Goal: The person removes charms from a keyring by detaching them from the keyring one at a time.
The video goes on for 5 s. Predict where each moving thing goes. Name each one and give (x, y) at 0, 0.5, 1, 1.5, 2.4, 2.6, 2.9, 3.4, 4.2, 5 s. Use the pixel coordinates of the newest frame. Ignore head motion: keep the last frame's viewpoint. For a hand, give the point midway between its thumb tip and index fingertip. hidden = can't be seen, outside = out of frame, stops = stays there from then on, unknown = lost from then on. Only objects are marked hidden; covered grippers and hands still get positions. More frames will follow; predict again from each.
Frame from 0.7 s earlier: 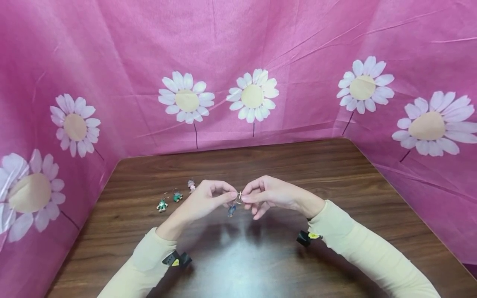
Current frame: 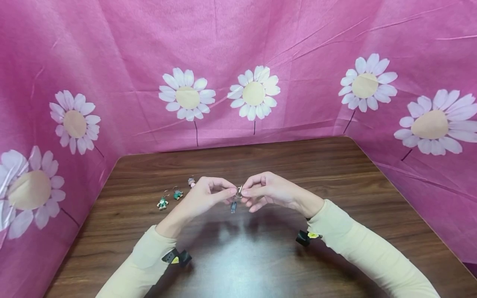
blue figure charm: (233, 207) (235, 203) (236, 204) (236, 206) (243, 199) (239, 204) (241, 206) (240, 201) (239, 200) (244, 199)
metal keyring with silver key: (239, 193) (240, 188) (243, 192) (245, 196) (245, 189) (244, 196) (246, 199) (242, 196) (242, 193) (245, 183)
right hand: (246, 196) (246, 191) (248, 188) (249, 195) (252, 190) (251, 197) (251, 197) (248, 196) (249, 190) (253, 179)

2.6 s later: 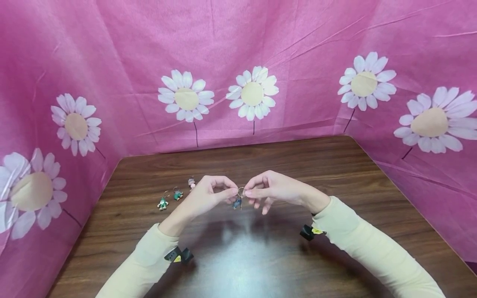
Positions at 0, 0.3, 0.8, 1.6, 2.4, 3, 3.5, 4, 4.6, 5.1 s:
blue figure charm: (237, 204) (239, 206) (238, 201) (237, 200) (242, 199) (232, 193) (221, 194) (217, 188) (216, 184) (215, 181)
metal keyring with silver key: (241, 195) (244, 199) (240, 196) (240, 193) (243, 183) (248, 183) (261, 177) (278, 177) (282, 179) (283, 177)
left hand: (243, 194) (243, 197) (240, 193) (240, 191) (242, 191) (238, 183) (225, 179) (218, 179) (220, 173) (215, 172)
right hand: (249, 197) (248, 197) (246, 196) (246, 190) (250, 179) (254, 176) (267, 170) (282, 171) (287, 174) (288, 171)

